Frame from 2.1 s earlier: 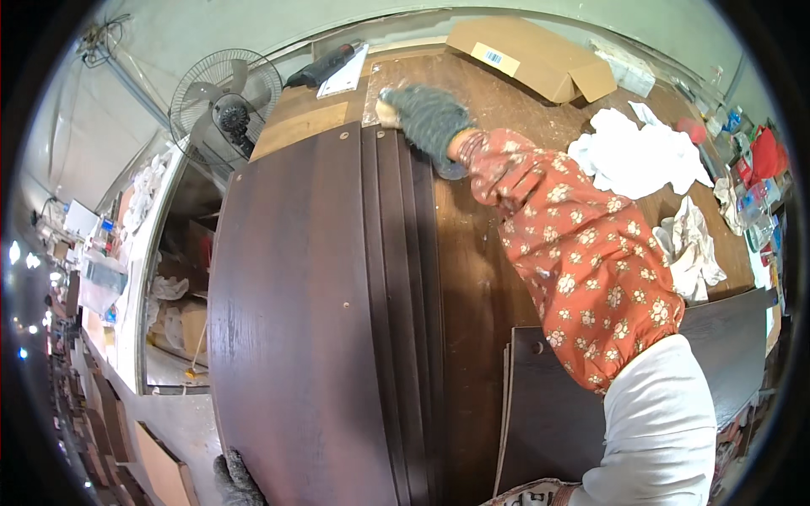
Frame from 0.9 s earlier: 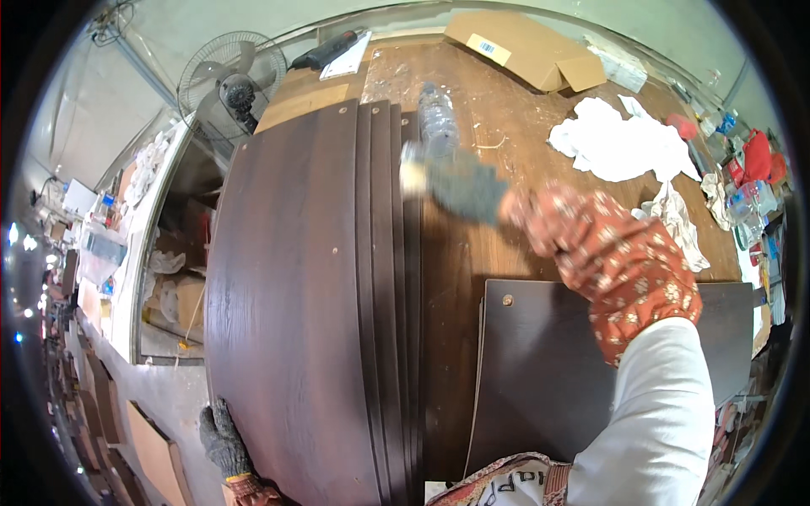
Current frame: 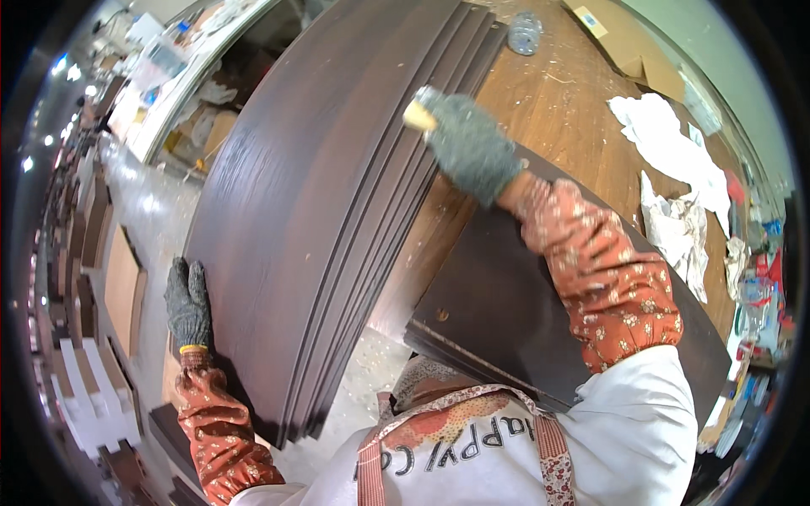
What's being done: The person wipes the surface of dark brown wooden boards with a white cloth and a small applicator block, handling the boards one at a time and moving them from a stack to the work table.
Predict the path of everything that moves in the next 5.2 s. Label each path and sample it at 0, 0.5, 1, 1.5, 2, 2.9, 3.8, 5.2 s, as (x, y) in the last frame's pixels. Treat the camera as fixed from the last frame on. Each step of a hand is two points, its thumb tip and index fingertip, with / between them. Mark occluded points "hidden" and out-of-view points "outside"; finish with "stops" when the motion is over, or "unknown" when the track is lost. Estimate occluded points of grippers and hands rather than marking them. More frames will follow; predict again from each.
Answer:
small yellow applicator block: (420, 114) (337, 279) (339, 251) (320, 392) (302, 412) (320, 445) (288, 436) (308, 393)
left hand: (196, 269)/(178, 259) (218, 388)/(200, 376) (213, 380)/(199, 368) (211, 377)/(199, 365) (211, 380)/(194, 374) (225, 348)/(201, 341) (184, 315)/(152, 308) (184, 283)/(174, 276)
right hand: (421, 145)/(417, 124) (358, 232)/(357, 204) (371, 212)/(358, 186) (354, 366)/(345, 358) (346, 362)/(315, 346) (353, 433)/(337, 423) (330, 412)/(300, 408) (324, 383)/(307, 361)

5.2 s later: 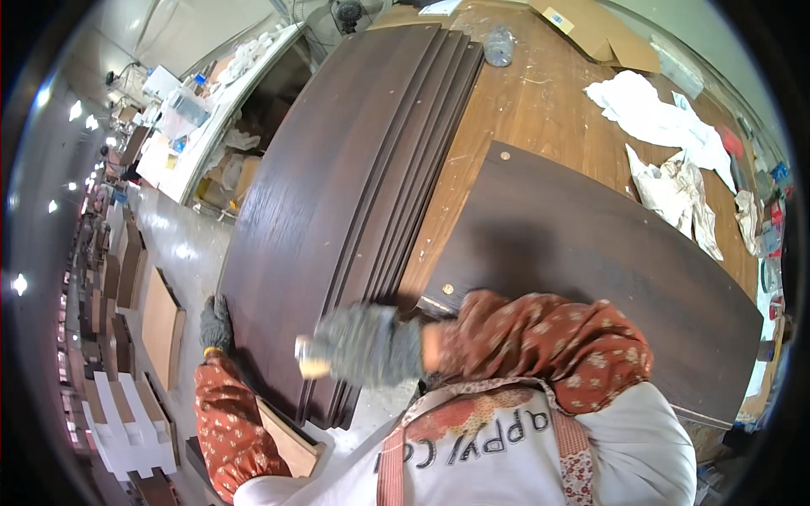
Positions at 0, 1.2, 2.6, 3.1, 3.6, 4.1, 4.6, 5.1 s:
small yellow applicator block: (311, 361) (393, 152) hidden hidden (645, 166) stops
stained white cloth: (673, 192) (673, 192) (673, 192) (666, 153) (368, 107) (366, 145) (437, 51) (452, 49)
left hand: (220, 295)/(211, 292) (218, 269)/(218, 284) (231, 225)/(228, 235) (234, 219)/(233, 230) (234, 229)/(233, 241) (235, 226)/(234, 239) (234, 241)/(229, 237) (235, 232)/(231, 239)
right hand: (332, 361)/(317, 340) (397, 158)/(380, 134) (721, 240)/(745, 231) (669, 144)/(678, 139) (330, 174)/(329, 147) (341, 221)/(325, 187) (415, 67)/(417, 54) (439, 57)/(440, 42)

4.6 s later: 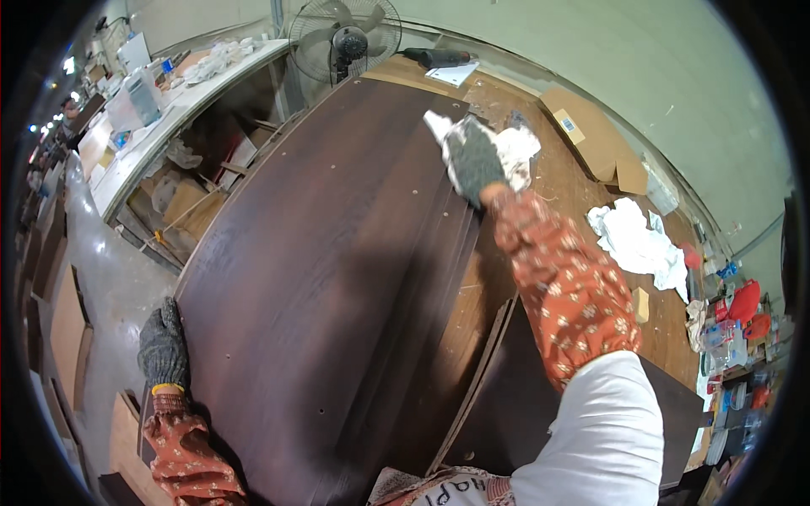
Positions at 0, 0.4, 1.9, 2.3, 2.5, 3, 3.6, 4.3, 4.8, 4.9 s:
stained white cloth: (494, 149) (501, 147) (280, 168) (535, 128) (460, 98) (359, 102) (368, 107) (256, 214) (501, 213) (525, 256)
stack of long dark brown boards: (335, 272) (335, 272) (335, 272) (357, 283) (316, 295) (341, 289) (349, 273) (343, 281) (319, 302) (323, 297)
left hand: (171, 316)/(164, 304) (174, 307)/(166, 308) (186, 306)/(184, 319) (198, 295)/(195, 308) (192, 301)/(189, 322) (192, 312)/(190, 329) (194, 313)/(192, 330) (194, 317)/(189, 326) (199, 300)/(198, 321) (190, 300)/(192, 321)
right hand: (450, 152)/(455, 135) (471, 144)/(477, 126) (318, 178)/(312, 176) (512, 142)/(520, 129) (457, 126)/(458, 101) (360, 125)/(364, 120) (351, 142)/(348, 121) (253, 275)/(234, 258) (521, 307)/(508, 275) (509, 342)/(499, 310)

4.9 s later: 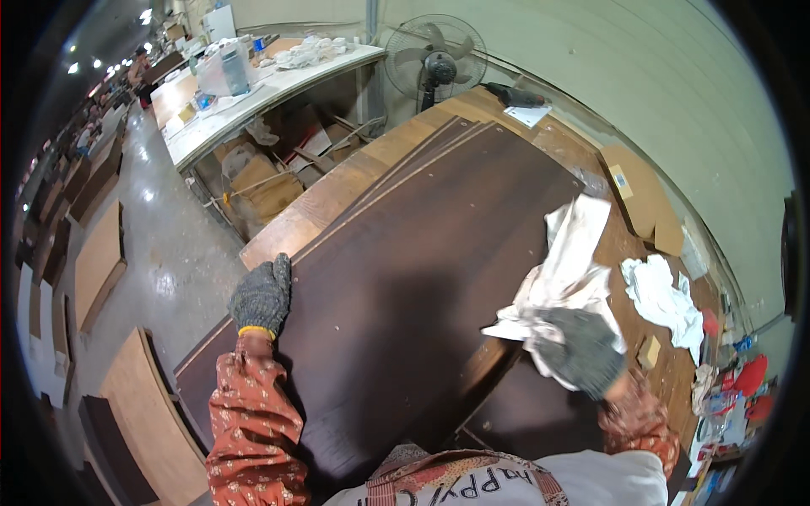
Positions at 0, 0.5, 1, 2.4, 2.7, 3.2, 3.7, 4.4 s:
stained white cloth: (563, 285) (548, 300) (530, 312) (491, 420) (528, 497) outside outside outside
stack of long dark brown boards: (405, 285) (416, 289) (402, 312) (569, 360) stops
left hand: (285, 261)/(274, 280) (283, 272)/(272, 281) (173, 380)/(166, 366) (343, 406)/(338, 351) (588, 502)/(614, 476) outside unknown
right hand: (540, 343)/(538, 318) (497, 324)/(505, 317) (478, 349)/(481, 334) (483, 439)/(473, 427) (488, 492)/(504, 470) outside outside unknown

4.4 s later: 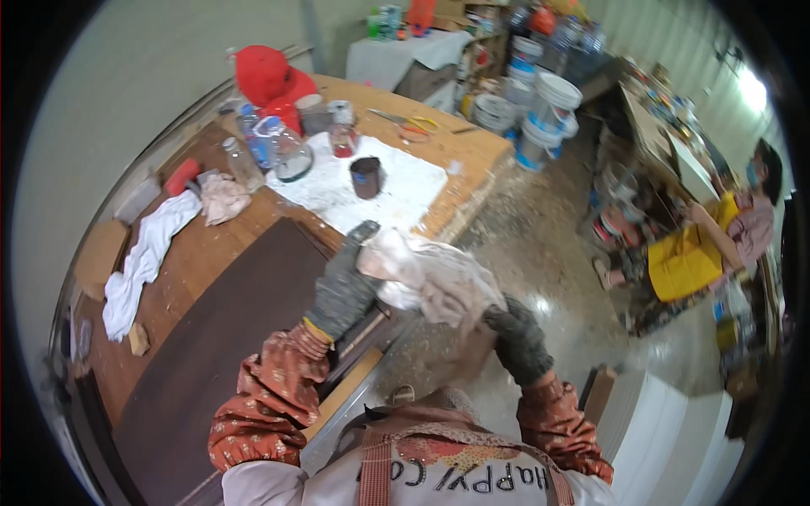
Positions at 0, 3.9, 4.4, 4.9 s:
stained white cloth: (433, 281) (269, 386) (265, 493) outside
left hand: (385, 268)/(373, 228) (323, 406)/(272, 403) (307, 479)/(280, 496) outside
right hand: (487, 315)/(472, 300) (296, 359)/(265, 343) (214, 296)/(177, 273) outside

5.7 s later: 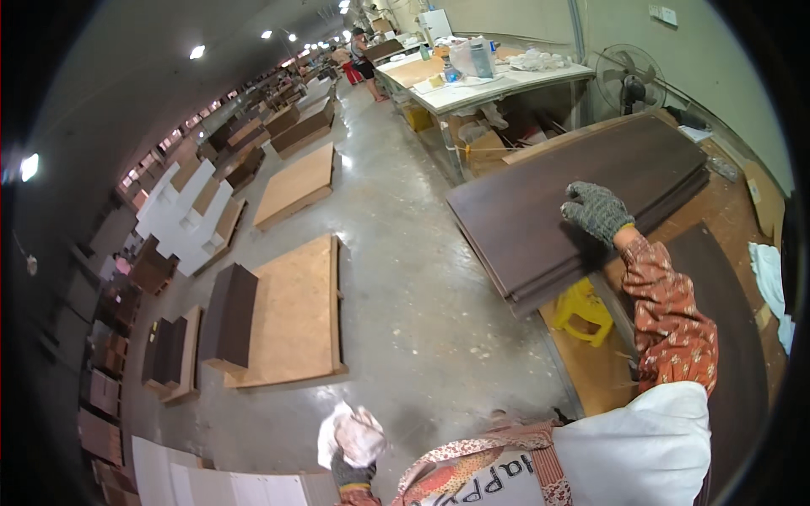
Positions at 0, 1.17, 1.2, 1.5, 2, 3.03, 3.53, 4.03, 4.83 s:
stained white cloth: (351, 436) (361, 240) (360, 235) (366, 221) (445, 173) (633, 136) (635, 142) (623, 145) (627, 140)
clear plastic bottle: (721, 167) (721, 167) (721, 167) (721, 167) (721, 167) (720, 167) (729, 195) (661, 135) (424, 228)
left hand: (358, 413)/(366, 422) (357, 236)/(362, 236) (359, 233)/(365, 232) (373, 209)/(377, 212) (443, 173)/(443, 173) (621, 138)/(633, 135) (623, 146)/(634, 142) (612, 141)/(622, 142) (609, 143)/(622, 143)
right hand: (567, 208)/(574, 195) (617, 225)/(627, 214) (620, 230)/(629, 219) (622, 212)/(631, 206) (619, 236)/(631, 241) (694, 158)/(708, 155) (721, 174)/(726, 179) (629, 123)/(633, 122) (411, 213)/(405, 221)

